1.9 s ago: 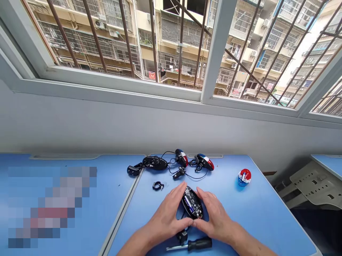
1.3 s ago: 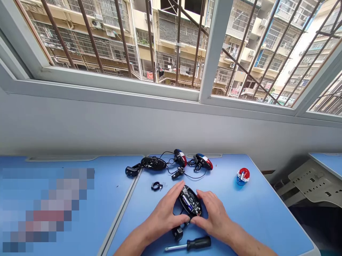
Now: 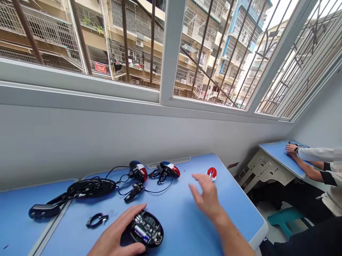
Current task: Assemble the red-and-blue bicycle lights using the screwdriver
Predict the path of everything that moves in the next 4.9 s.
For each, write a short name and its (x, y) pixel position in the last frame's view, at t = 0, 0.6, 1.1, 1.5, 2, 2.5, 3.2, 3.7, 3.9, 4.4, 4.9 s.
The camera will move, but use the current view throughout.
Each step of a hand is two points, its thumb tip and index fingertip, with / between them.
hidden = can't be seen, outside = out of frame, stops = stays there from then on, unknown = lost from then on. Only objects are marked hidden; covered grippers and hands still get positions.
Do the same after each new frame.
black oval bicycle light base: (147, 229) (149, 230) (149, 231) (149, 231) (150, 231) (150, 233) (149, 235) (155, 237) (154, 237) (154, 242) (154, 244)
red-and-blue translucent light cover: (211, 174) (210, 177) (209, 177) (208, 176) (194, 187) (182, 197) (179, 205) (177, 202) stops
small blue battery: hidden hidden hidden hidden hidden hidden (182, 197) (167, 208) (161, 212) (155, 218) (155, 223)
left hand: (139, 240)/(145, 207) (137, 241)/(147, 206) (135, 245)/(148, 206) (137, 246)/(147, 206) (139, 249)/(149, 208) outside/(150, 207) (149, 255)/(150, 205) outside/(152, 205) outside/(153, 206) outside/(155, 204) outside/(157, 200)
right hand: (192, 187)/(192, 177) (211, 175)/(211, 175) (210, 176)/(210, 174) (210, 179)/(208, 175) (197, 190)/(192, 183) (189, 200)/(180, 193) (187, 197)/(178, 191) (170, 215)/(165, 203) (163, 222)/(158, 208) (158, 227)/(151, 214) (159, 230)/(152, 219)

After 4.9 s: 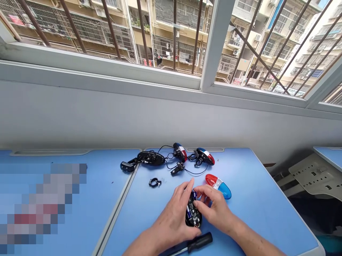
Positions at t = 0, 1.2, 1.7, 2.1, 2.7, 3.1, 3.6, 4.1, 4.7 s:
black oval bicycle light base: (193, 212) (193, 217) (192, 215) (189, 206) (185, 204) (188, 206) stops
red-and-blue translucent light cover: (218, 186) (218, 186) (218, 186) (218, 186) (218, 186) (218, 186) (217, 185) (217, 189) (219, 177)
small blue battery: (194, 196) (194, 202) (193, 201) (192, 200) (188, 199) (191, 200) stops
left hand: (192, 230)/(195, 178) (192, 239)/(196, 182) (191, 236)/(197, 184) (195, 225)/(191, 178) (173, 211)/(183, 193) (179, 214)/(186, 198) (180, 214)/(187, 196) stops
right hand: (198, 203)/(192, 192) (200, 207)/(190, 200) (197, 204)/(191, 206) (195, 215)/(191, 198) (212, 194)/(205, 190) (222, 179)/(219, 178) (223, 179)/(221, 180) (224, 179)/(222, 182) (224, 174)/(223, 171)

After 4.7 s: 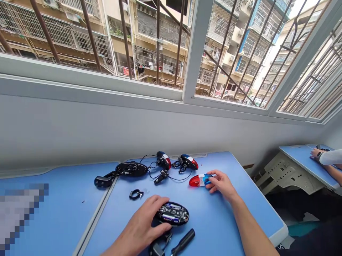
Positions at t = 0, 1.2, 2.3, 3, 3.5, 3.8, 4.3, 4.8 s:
red-and-blue translucent light cover: (202, 181) (204, 184) (174, 209) stops
left hand: (164, 222)/(171, 203) (169, 219)/(172, 202) (161, 221)/(171, 197) (164, 222)/(171, 210) (164, 223)/(174, 203) (162, 220)/(171, 201) (159, 222)/(175, 201) (160, 214)/(175, 198)
right hand: (207, 177)/(207, 175) (209, 188)/(206, 179) (183, 217)/(179, 199) (184, 217)/(180, 200) (181, 222)/(179, 203) (183, 220)/(182, 193) (184, 216)/(180, 198) (184, 215)/(180, 195)

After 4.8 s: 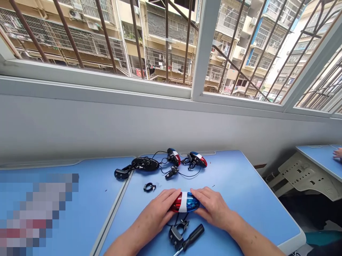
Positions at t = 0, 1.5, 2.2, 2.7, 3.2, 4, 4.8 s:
black oval bicycle light base: (183, 210) (183, 206) (183, 207) (183, 205) (182, 203) (184, 196) (184, 197)
left hand: (171, 207)/(184, 192) (171, 206)/(184, 194) (170, 207)/(183, 193) (172, 207)/(184, 195) (173, 206)/(182, 189) (176, 213)/(185, 197) (176, 215)/(187, 191)
right hand: (193, 210)/(189, 190) (196, 209)/(191, 194) (197, 209)/(191, 195) (196, 203)/(192, 193) (194, 203)/(194, 188) (192, 214)/(193, 200) (192, 212)/(191, 199)

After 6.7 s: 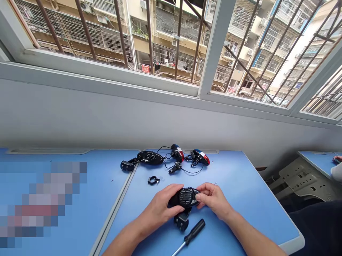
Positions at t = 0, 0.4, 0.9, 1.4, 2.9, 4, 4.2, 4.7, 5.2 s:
tiny screw: (215, 183) (215, 183) (215, 183) (215, 183) (200, 188) (198, 188) stops
left hand: (179, 207)/(188, 190) (177, 214)/(186, 196) (179, 204)/(186, 188) (181, 197)/(185, 183) (182, 202)/(189, 187) stops
right hand: (194, 197)/(196, 193) (193, 202)/(195, 198) (193, 196)/(193, 193) (219, 180)/(216, 184) (204, 188)/(199, 191) (203, 190)/(196, 192) stops

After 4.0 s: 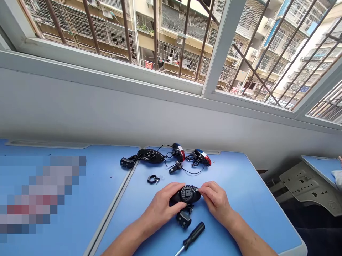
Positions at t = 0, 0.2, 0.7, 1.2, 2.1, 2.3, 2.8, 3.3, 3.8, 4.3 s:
black oval bicycle light base: (186, 195) (186, 195) (186, 195) (186, 195) (186, 195) (185, 195) (185, 195) (185, 196) (187, 197) (178, 199)
tiny screw: (211, 190) (211, 190) (211, 190) (211, 190) (211, 190) (211, 190) (211, 190) (211, 189) (203, 192) hidden
left hand: (182, 202)/(190, 188) (182, 203)/(189, 189) (182, 202)/(189, 188) (182, 203)/(189, 188) (182, 203)/(189, 189) (181, 203)/(189, 189) (179, 202)/(186, 186) (177, 205)/(185, 189) (179, 207)/(185, 188) (179, 208)/(183, 197)
right hand: (204, 191)/(196, 193) (204, 193)/(196, 194) (204, 193)/(197, 195) (204, 193)/(198, 195) (206, 194)/(199, 195) (206, 195)/(198, 194) (214, 186)/(214, 189) (214, 187)/(212, 192) (206, 187)/(204, 193) (180, 188)/(173, 197)

